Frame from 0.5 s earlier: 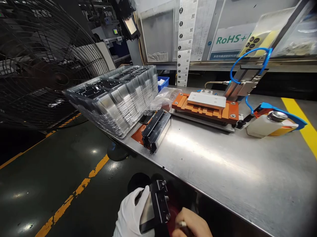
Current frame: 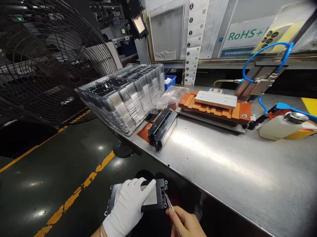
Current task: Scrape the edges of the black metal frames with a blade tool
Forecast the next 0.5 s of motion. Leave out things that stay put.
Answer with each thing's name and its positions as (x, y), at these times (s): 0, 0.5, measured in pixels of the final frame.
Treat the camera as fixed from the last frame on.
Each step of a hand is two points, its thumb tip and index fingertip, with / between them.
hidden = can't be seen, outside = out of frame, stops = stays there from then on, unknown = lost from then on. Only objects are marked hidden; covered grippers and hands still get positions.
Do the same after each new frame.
slim metal blade tool: (171, 210) (172, 220)
right hand: (167, 205)/(165, 221) (171, 205)/(160, 214)

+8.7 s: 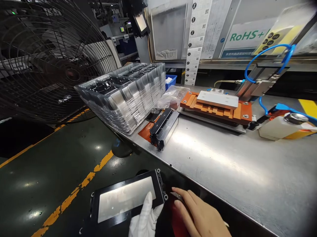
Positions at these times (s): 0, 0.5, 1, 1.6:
slim metal blade tool: (180, 197) (217, 207) (215, 200) (217, 196)
right hand: (179, 204)/(172, 192) (171, 202)/(174, 197) (172, 205)/(174, 198) (171, 217)/(186, 214)

